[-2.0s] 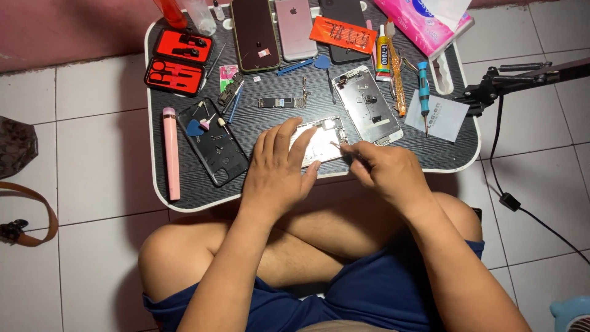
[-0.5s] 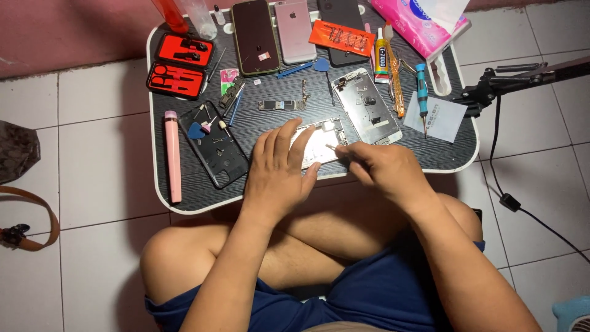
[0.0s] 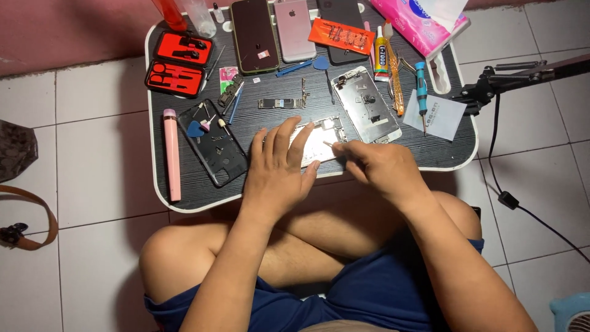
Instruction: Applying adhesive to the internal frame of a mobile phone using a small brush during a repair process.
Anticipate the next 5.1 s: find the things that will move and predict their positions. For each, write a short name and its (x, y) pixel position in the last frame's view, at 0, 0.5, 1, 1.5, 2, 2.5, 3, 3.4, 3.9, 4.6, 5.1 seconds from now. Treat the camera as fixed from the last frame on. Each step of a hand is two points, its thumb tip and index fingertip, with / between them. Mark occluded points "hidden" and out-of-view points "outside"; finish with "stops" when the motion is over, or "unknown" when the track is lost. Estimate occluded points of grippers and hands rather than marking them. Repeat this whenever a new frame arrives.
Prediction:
left hand: (317, 159)/(311, 122) (319, 159)/(310, 139) (320, 157)/(313, 139) (320, 157)/(313, 138) (320, 156)/(314, 140) (318, 153)/(325, 142) (320, 155)/(325, 143) (319, 157)/(323, 148) (320, 157)/(321, 135) (320, 157)/(314, 141) (320, 156)/(315, 136)
right hand: (349, 165)/(344, 154) (353, 163)/(349, 154) (356, 164)/(349, 153) (357, 164)/(350, 154) (357, 162)/(352, 153) (354, 162)/(350, 151) (359, 161)/(353, 152) (357, 162)/(350, 152) (358, 160)/(352, 151) (360, 157)/(353, 149) (353, 161)/(346, 150)

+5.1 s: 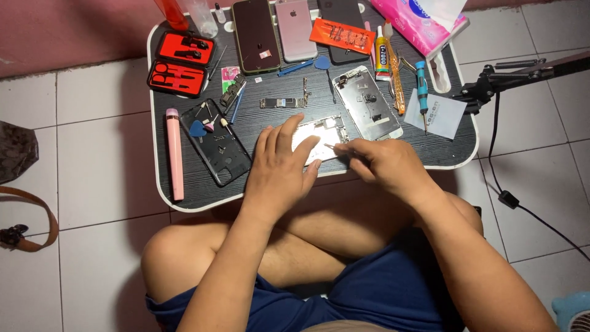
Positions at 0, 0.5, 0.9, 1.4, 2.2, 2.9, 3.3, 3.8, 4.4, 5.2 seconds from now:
small metal tweezers: (338, 149) (349, 147) (342, 159) (361, 145) (337, 160) (332, 159) (332, 160) (333, 159) (333, 159) (347, 157)
left hand: (320, 159)/(315, 139) (323, 158)/(317, 139) (332, 154)/(326, 152) (242, 115)/(243, 114) (314, 159)/(296, 123) (317, 158)/(296, 121) (318, 158)/(296, 122) (318, 158)/(297, 122) (319, 158)/(299, 123) (312, 158)/(320, 151)
right hand: (352, 164)/(346, 152) (366, 159)/(353, 153) (359, 168)/(342, 166) (370, 158)/(357, 147) (349, 174)/(346, 163) (344, 175)/(343, 170) (344, 179)/(344, 172) (344, 175)/(343, 170) (342, 176)/(341, 167) (357, 168)/(352, 159)

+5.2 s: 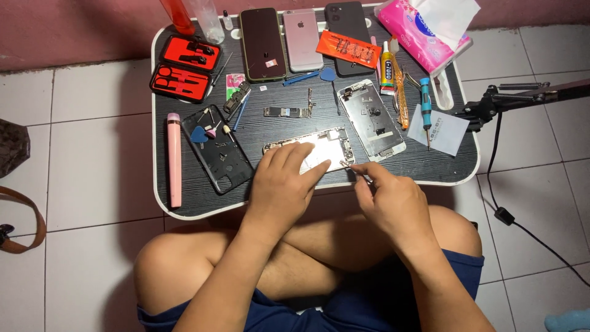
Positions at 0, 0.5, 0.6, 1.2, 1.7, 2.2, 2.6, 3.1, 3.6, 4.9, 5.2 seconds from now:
small metal tweezers: (353, 171) (341, 165) (342, 168) (341, 165) (344, 161) (345, 165) (349, 164) (359, 165) (370, 161) (341, 167) (340, 165)
left hand: (318, 170)/(327, 163) (324, 169)/(325, 168) (324, 168)/(325, 168) (318, 154)/(313, 159) (317, 158)/(314, 157) (318, 159)/(312, 159) (267, 129)/(269, 130) (319, 155)/(316, 147) (340, 171)/(337, 165) (320, 178)/(299, 153) (321, 178)/(299, 156)
right hand: (363, 182)/(358, 173) (351, 184)/(351, 175) (351, 187)/(353, 178) (349, 184)/(350, 174) (354, 179)/(353, 170) (354, 184)/(353, 174) (356, 178)/(353, 169) (366, 179)/(360, 168) (377, 170)/(371, 155) (348, 187)/(348, 174) (349, 184)/(348, 175)

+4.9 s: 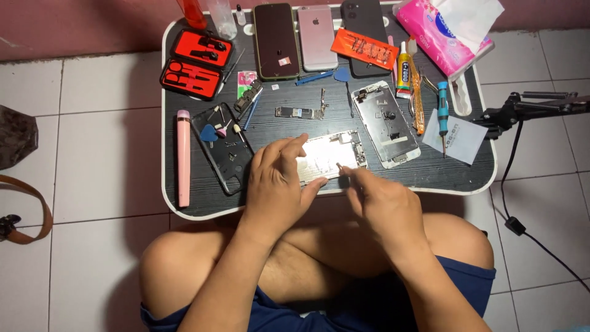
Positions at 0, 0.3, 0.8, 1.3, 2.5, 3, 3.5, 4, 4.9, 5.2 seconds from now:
left hand: (324, 182)/(302, 157) (324, 183)/(303, 160) (324, 181)/(306, 163) (325, 179)/(322, 156) (295, 144)/(279, 154) (325, 183)/(305, 121) (323, 182)/(302, 122) stops
right hand: (351, 192)/(352, 179) (352, 190)/(352, 180) (348, 191)/(347, 179) (361, 183)/(353, 167) (354, 189)/(348, 173) (349, 184)/(346, 173) (348, 182)/(348, 173) (344, 183)/(344, 172) stops

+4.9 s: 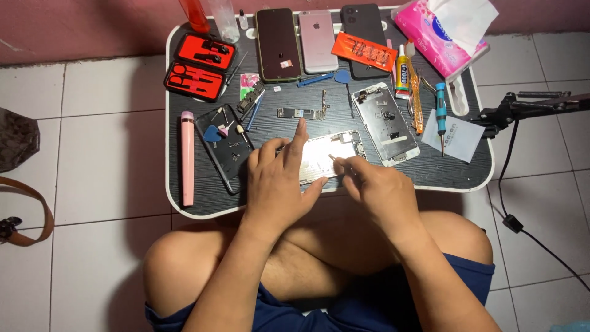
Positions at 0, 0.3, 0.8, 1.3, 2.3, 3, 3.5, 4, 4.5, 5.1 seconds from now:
small metal tweezers: (338, 161) (335, 164) (339, 161) (337, 162) (347, 163) (349, 165) (350, 163) (353, 157) (351, 161) (347, 166)
left hand: (323, 180)/(300, 121) (323, 180)/(300, 121) (324, 180)/(301, 122) (325, 181)/(322, 151) (324, 178)/(330, 156) (323, 177)/(329, 156) (324, 175)/(329, 163) (327, 177)/(327, 171) (277, 143)/(276, 144) (252, 128)/(252, 121)
right hand: (347, 179)/(345, 169) (348, 178)/(342, 167) (349, 176)/(347, 167) (346, 176)/(344, 167) (356, 172)/(352, 164) (357, 177)/(354, 168) (358, 173)/(354, 165) (360, 168)/(351, 162) (359, 172)/(352, 163) (357, 176)/(349, 167)

